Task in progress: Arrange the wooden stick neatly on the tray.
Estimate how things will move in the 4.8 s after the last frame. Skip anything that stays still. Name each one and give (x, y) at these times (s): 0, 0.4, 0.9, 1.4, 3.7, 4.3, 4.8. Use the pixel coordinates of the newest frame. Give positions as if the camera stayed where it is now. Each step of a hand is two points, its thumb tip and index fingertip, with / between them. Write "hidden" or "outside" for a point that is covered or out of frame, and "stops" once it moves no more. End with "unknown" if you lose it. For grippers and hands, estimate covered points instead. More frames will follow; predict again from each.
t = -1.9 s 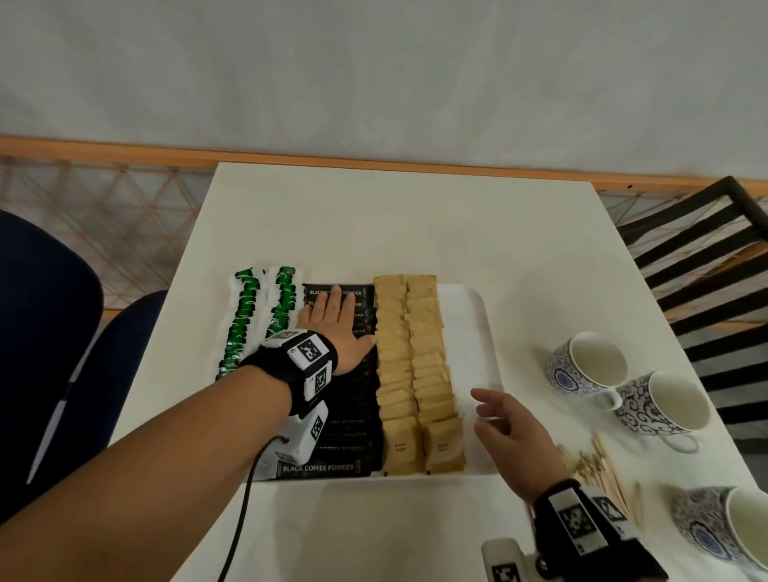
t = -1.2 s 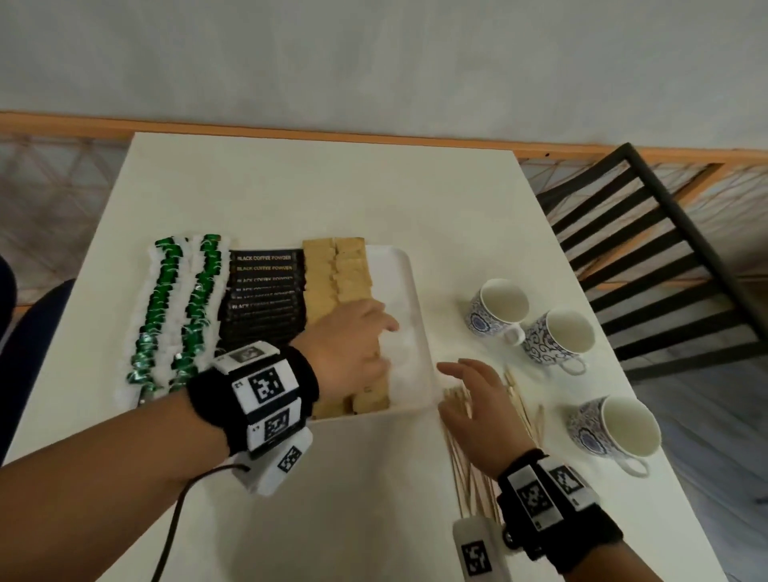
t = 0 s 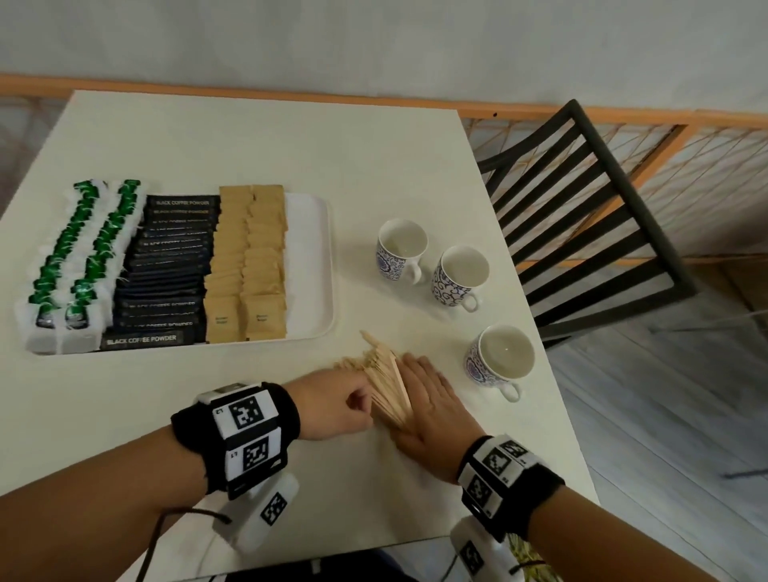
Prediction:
bundle of wooden stir sticks: (384, 382) (279, 406) (143, 424) (168, 416) hidden outside outside
bundle of wooden stir sticks: (384, 384) (297, 410) (198, 428) (225, 428) (270, 382) stops
left hand: (373, 416)/(371, 411) (282, 422)/(280, 338) (189, 477)/(199, 345) (210, 436)/(228, 383) (45, 416)/(73, 396) (27, 382)/(22, 311) outside/(52, 347)
right hand: (389, 424)/(397, 360) (324, 449)/(305, 374) (224, 468)/(200, 372) (225, 439)/(229, 379) outside (54, 403)/(52, 391) (94, 379)/(96, 382)

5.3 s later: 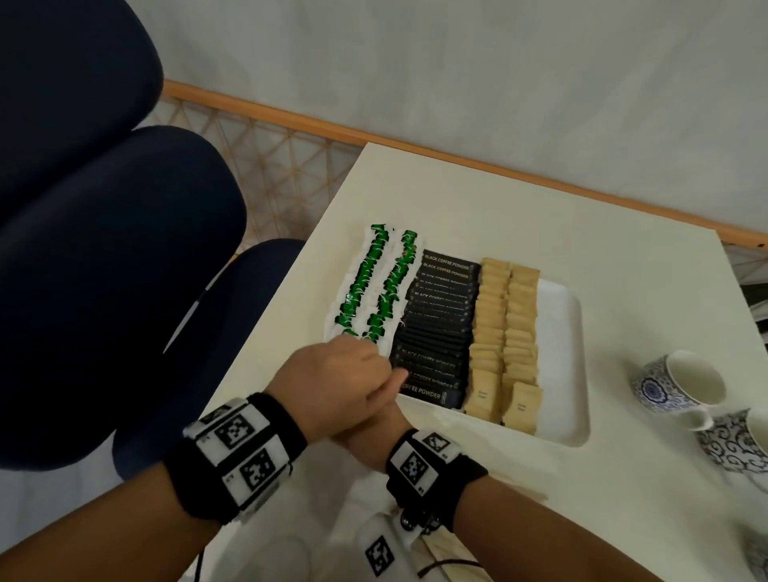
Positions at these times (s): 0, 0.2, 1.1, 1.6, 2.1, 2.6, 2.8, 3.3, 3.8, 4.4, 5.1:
bundle of wooden stir sticks: (381, 366) (385, 359) (566, 309) (564, 310) (562, 325) stops
bundle of wooden stir sticks: (444, 540) (444, 540) (444, 540) (444, 540) (444, 540) (444, 540) (444, 540) (444, 540) (444, 540) (444, 540) outside
left hand: (397, 370)/(363, 390) (405, 284)/(368, 315) (547, 306)/(566, 316) (542, 307)/(561, 319) (557, 273)/(568, 275) (554, 278)/(565, 282) (555, 280)/(566, 282) (557, 278)/(567, 283) (558, 279)/(568, 282) (542, 326)/(559, 338) outside/(477, 449)
right hand: (323, 414)/(320, 387) (352, 386)/(362, 358) (552, 335)/(565, 336) (558, 333)/(569, 336) (568, 388)/(541, 372) (561, 386)/(534, 361) (561, 380)/(537, 355) (544, 409)/(528, 374) (560, 401)/(546, 374) (564, 479)/(541, 457) outside/(496, 476)

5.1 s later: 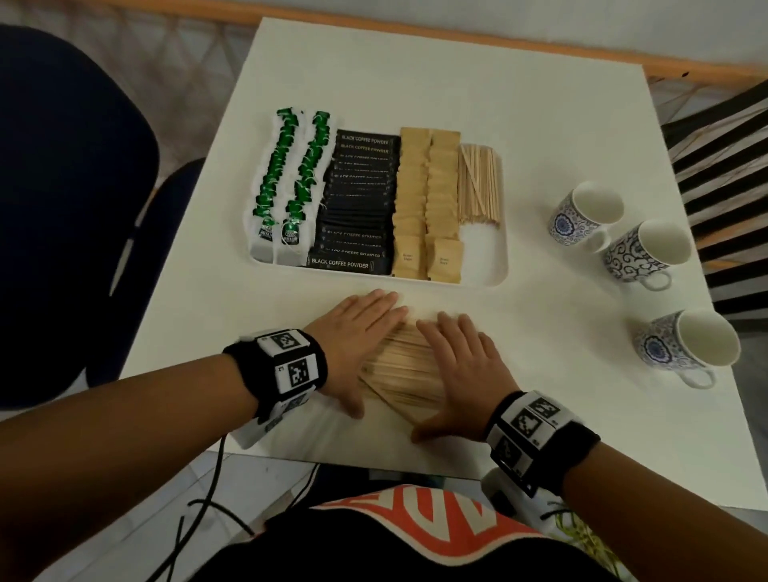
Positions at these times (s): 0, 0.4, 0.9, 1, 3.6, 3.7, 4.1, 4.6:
bundle of wooden stir sticks: (404, 366) (412, 344) (423, 319) (420, 320) (407, 302) (418, 301) hidden hidden
left hand: (369, 412)/(405, 302) (390, 375)/(402, 306) (405, 328)/(404, 303) (408, 327)/(404, 303) (422, 311)/(415, 265) (446, 267)/(428, 260) (475, 298)/(448, 307) (475, 286)/(444, 296)
right hand: (409, 435)/(424, 320) (416, 393)/(429, 313) (431, 336)/(435, 311) (428, 336)/(433, 313) (399, 325)/(399, 319) (398, 315)/(397, 307) unknown

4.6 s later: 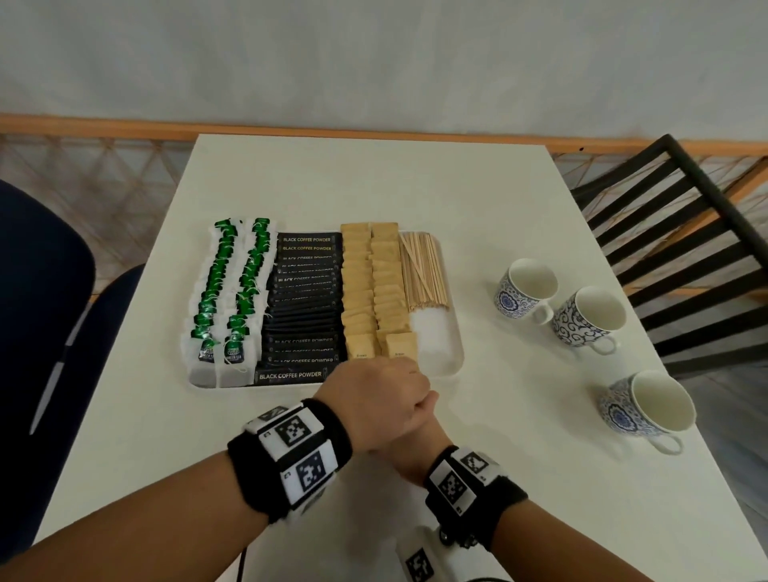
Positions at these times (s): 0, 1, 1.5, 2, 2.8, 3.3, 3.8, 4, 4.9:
bundle of wooden stir sticks: hidden (441, 315) (440, 314) (432, 313) (435, 329) (441, 338) (432, 326) stops
left hand: (431, 396)/(401, 409) (463, 272)/(453, 283) (455, 270)/(449, 283) (446, 268)/(445, 277) (437, 338)/(454, 265) (440, 370)/(476, 295) (406, 275)/(411, 234) (412, 274)/(419, 233) (427, 326)/(439, 269)
right hand: (382, 405)/(378, 403) (415, 322)/(433, 324) (419, 315)/(448, 279) (415, 316)/(448, 280) (453, 308)/(453, 283) (444, 375)/(459, 310) (440, 334)/(454, 296) (441, 333)/(454, 296) (447, 339)/(451, 294)

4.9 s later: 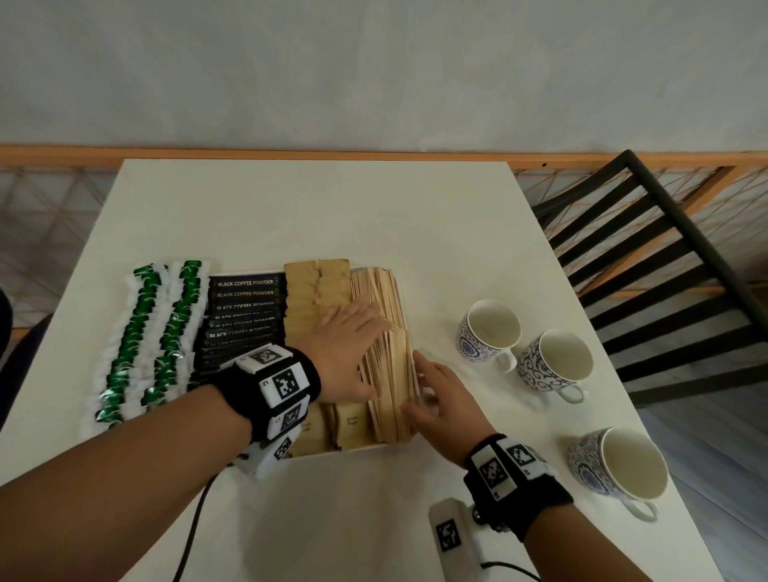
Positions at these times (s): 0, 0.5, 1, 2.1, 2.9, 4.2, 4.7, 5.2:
white tray of sachets: (258, 356) (258, 356) (258, 356) (258, 356) (254, 371) (249, 254) (241, 217) (236, 209)
bundle of wooden stir sticks: (390, 384) (398, 402) (399, 399) (334, 222) stops
left hand: (380, 385)/(393, 315) (414, 384)/(438, 345) (414, 374)/(425, 335) (203, 312)/(214, 290) (89, 455)/(117, 446) (117, 325)/(128, 307) (119, 278)/(127, 261) (120, 259)/(122, 240)
right hand: (403, 398)/(406, 344) (399, 441)/(423, 365) (377, 436)/(415, 354) (427, 399)/(418, 380) (423, 413)/(411, 397) (377, 281)/(377, 280) (366, 246)/(360, 241) (361, 239)/(356, 237)

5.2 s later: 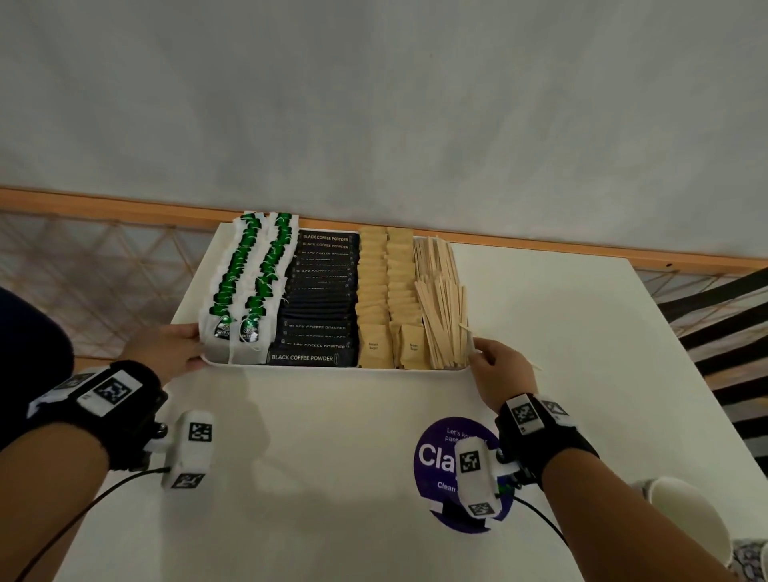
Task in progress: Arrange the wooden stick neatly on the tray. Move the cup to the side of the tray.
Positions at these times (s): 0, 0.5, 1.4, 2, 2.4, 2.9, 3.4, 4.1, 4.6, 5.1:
cup with blue medallion pattern: (684, 516) (684, 516) (684, 516) (684, 516) (684, 516) (684, 516) (685, 533) (559, 444) (473, 401) (469, 403)
cup with dark swirl pattern: (750, 560) (750, 560) (750, 560) (750, 560) (750, 560) (750, 560) (729, 556) (623, 453) (534, 400) (542, 402)
single wooden stir stick: (492, 342) (488, 346) (447, 310) hidden hidden hidden hidden hidden hidden hidden
left hand: (206, 347)/(213, 326) (194, 370)/(186, 349) (205, 366)/(193, 348) (203, 367)/(195, 348) (239, 431)/(227, 404) outside/(484, 517) outside/(662, 472) (608, 496)/(556, 412) (507, 436)/(466, 367) (501, 447)/(444, 365)
right hand: (476, 349)/(465, 341) (507, 349)/(501, 346) (450, 310)/(452, 300) (474, 334)/(489, 297) (488, 437)/(503, 396) (648, 550)/(632, 499) outside/(761, 520) (675, 520)/(643, 426) (565, 445)/(540, 361) (588, 449)/(601, 447)

